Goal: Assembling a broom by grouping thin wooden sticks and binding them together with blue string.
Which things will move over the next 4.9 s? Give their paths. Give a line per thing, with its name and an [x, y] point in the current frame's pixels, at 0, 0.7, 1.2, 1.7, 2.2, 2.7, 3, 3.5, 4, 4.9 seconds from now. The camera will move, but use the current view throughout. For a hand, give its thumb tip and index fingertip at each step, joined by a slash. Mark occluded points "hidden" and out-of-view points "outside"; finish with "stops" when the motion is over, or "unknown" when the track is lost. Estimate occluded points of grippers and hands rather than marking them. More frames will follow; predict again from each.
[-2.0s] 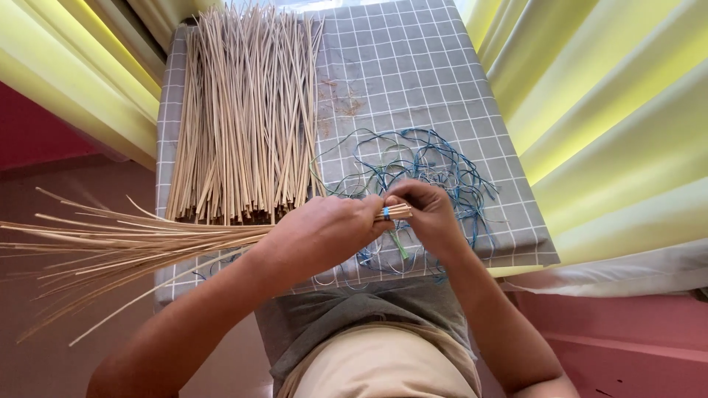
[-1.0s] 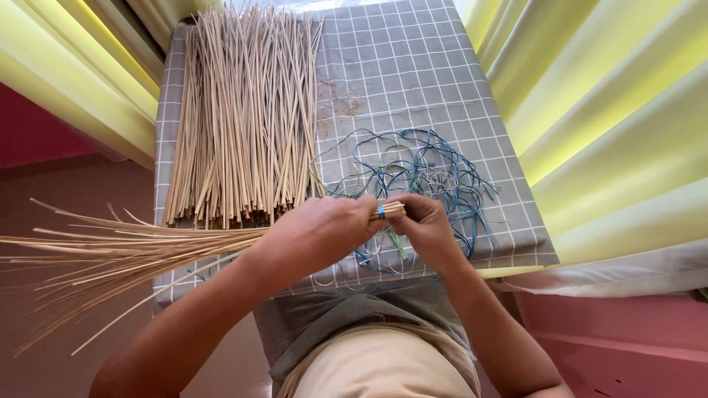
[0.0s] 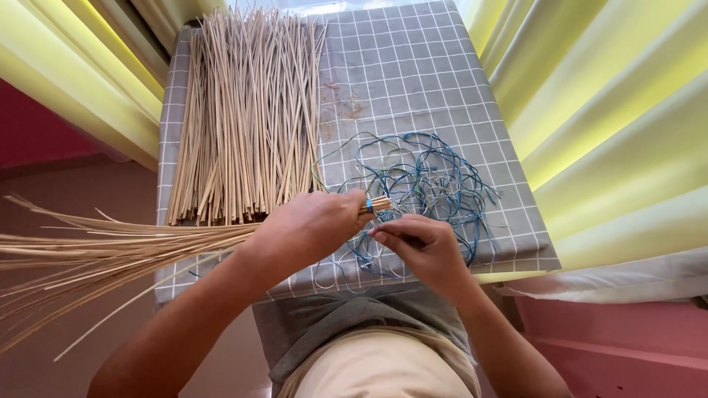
blue binding string: [370, 207] [382, 221] [378, 220] [368, 203] [378, 221] [354, 189] [375, 221] [361, 199] [381, 222] [383, 229]
left hand: [358, 212]/[354, 219] [375, 223]/[361, 240] [367, 228]/[360, 237] [361, 207]/[347, 224] [372, 227]/[358, 239] [345, 201]/[333, 211] [369, 230]/[357, 240] [355, 206]/[341, 218] [370, 228]/[356, 242] [373, 230]/[359, 247]
right hand: [377, 236]/[377, 233] [381, 222]/[378, 211] [385, 206]/[380, 203] [374, 218]/[369, 217] [380, 202]/[375, 197] [370, 232]/[365, 221] [380, 198]/[374, 195] [373, 228]/[369, 221] [381, 203]/[378, 195] [381, 198]/[374, 196]

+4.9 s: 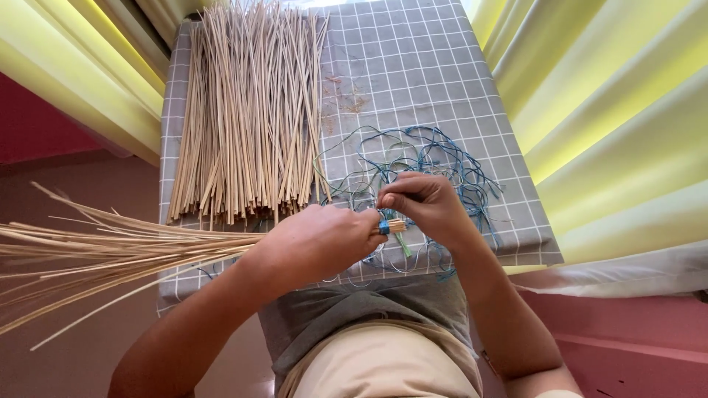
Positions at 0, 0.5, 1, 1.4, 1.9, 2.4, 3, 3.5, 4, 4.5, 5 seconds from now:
bundle of thin wooden sticks: [210, 244] [193, 235] [200, 236] [201, 244] [195, 239] [206, 247] [204, 243] [260, 244] [271, 253] stops
blue binding string: [384, 227] [362, 202] [371, 213] [372, 222] [365, 207] [377, 224] [372, 215] [382, 180] [391, 182] stops
left hand: [374, 227]/[360, 244] [352, 205]/[343, 217] [358, 215]/[349, 231] [362, 223]/[351, 238] [355, 214]/[342, 226] [368, 227]/[355, 239] [369, 224]/[347, 239] [380, 182]/[357, 204] [388, 182]/[368, 201] stops
right hand: [382, 196]/[375, 194] [379, 231]/[376, 226] [372, 221]/[368, 230] [384, 206]/[377, 203] [373, 235]/[369, 229] [388, 204]/[381, 202] [383, 215]/[376, 211] [397, 200]/[395, 197] [417, 202]/[411, 202] [410, 196]/[407, 193] [402, 196]/[409, 192]

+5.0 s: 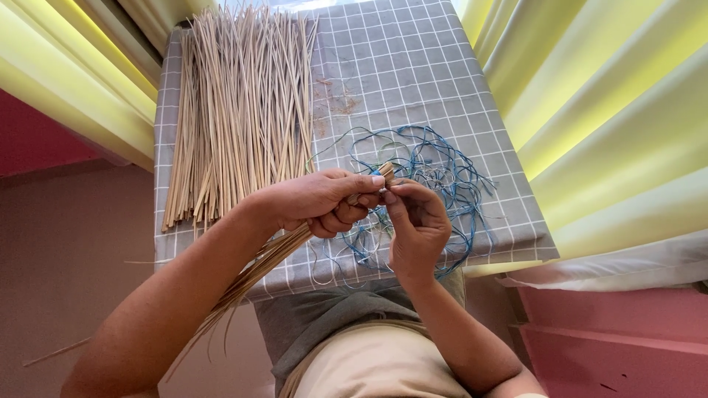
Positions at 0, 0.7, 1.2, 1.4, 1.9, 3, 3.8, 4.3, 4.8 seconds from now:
bundle of thin wooden sticks: [263, 261] [262, 261] [260, 261] [253, 256] [252, 253] [252, 248] [213, 254] [225, 244] [225, 248]
blue binding string: [377, 177] [376, 176] [378, 188] [376, 204] [372, 218] [369, 220] [376, 209] stops
left hand: [376, 178]/[356, 198] [375, 179]/[355, 199] [375, 191]/[355, 211] [375, 207]/[353, 227] [370, 229]/[347, 245] [372, 223]/[349, 246] [355, 209]/[360, 204] [368, 207]/[364, 202] [360, 193]/[362, 187]
right hand: [390, 195]/[397, 191] [390, 196]/[398, 187] [387, 196]/[390, 198] [379, 208]/[381, 208] [380, 219]/[377, 222] [379, 221]/[376, 223] [385, 206]/[382, 207] [382, 203]/[377, 203] [379, 202]/[376, 199]

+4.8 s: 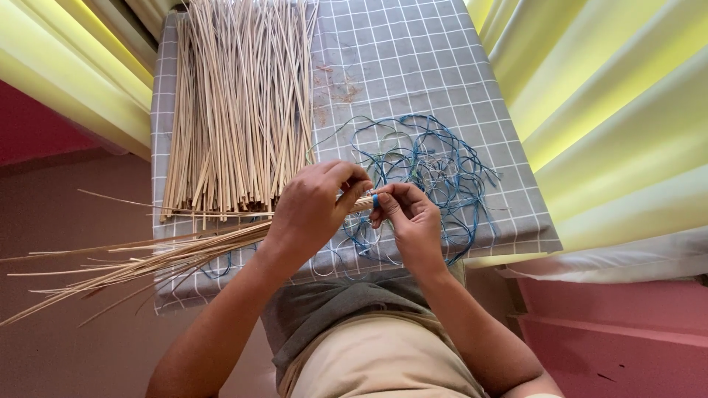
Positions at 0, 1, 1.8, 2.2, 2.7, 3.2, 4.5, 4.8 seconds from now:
bundle of thin wooden sticks: [227, 241] [231, 243] [241, 250] [246, 256] stops
left hand: [363, 186]/[365, 179] [370, 199]/[368, 193] [373, 208]/[372, 209] [372, 211]/[372, 212] [373, 212]/[372, 211] [375, 217]/[376, 214] stops
right hand: [382, 195]/[379, 192] [380, 197]/[376, 194] [377, 199]/[377, 197] [381, 203]/[379, 198] [380, 205]/[376, 200] [379, 202]/[374, 198] [372, 216]/[376, 206] [378, 213]/[377, 206]

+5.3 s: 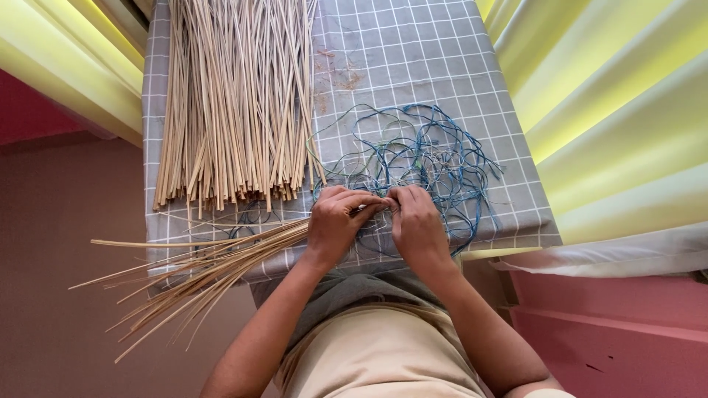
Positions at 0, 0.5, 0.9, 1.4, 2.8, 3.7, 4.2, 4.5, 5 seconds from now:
left hand: [377, 205]/[381, 202] [377, 204]/[379, 203] [380, 205]/[380, 202] [378, 203]/[379, 201] [376, 202]/[379, 198] [369, 197]/[365, 197] [368, 197]/[363, 196] [368, 198]/[363, 197] [366, 193]/[374, 189]
right hand: [386, 199]/[386, 196] [376, 205]/[376, 198] [379, 202]/[381, 196] [394, 193]/[390, 184] [376, 213]/[373, 207] [377, 207]/[375, 200] [372, 212]/[369, 205] stops

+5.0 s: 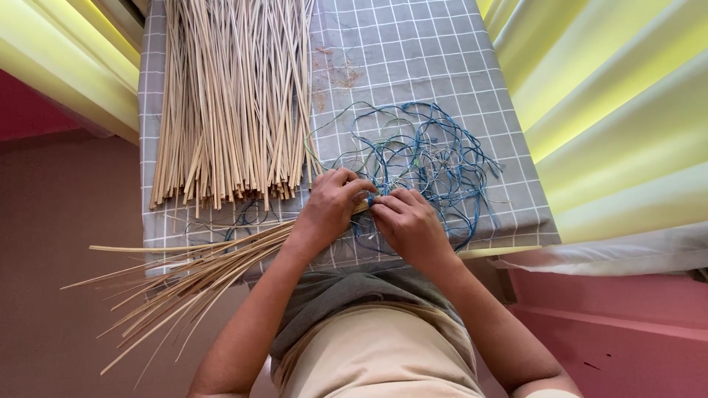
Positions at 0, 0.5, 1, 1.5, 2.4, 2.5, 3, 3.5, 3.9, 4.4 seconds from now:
left hand: [365, 191]/[372, 187] [369, 196]/[362, 196] stops
right hand: [368, 213]/[368, 206] [369, 213]/[369, 205] [373, 210]/[370, 203] [374, 195]/[373, 189] [374, 196]/[375, 189] [374, 198]/[374, 191] [373, 200]/[372, 197] [372, 211]/[377, 207] [368, 199]/[372, 199] [369, 197]/[376, 197]

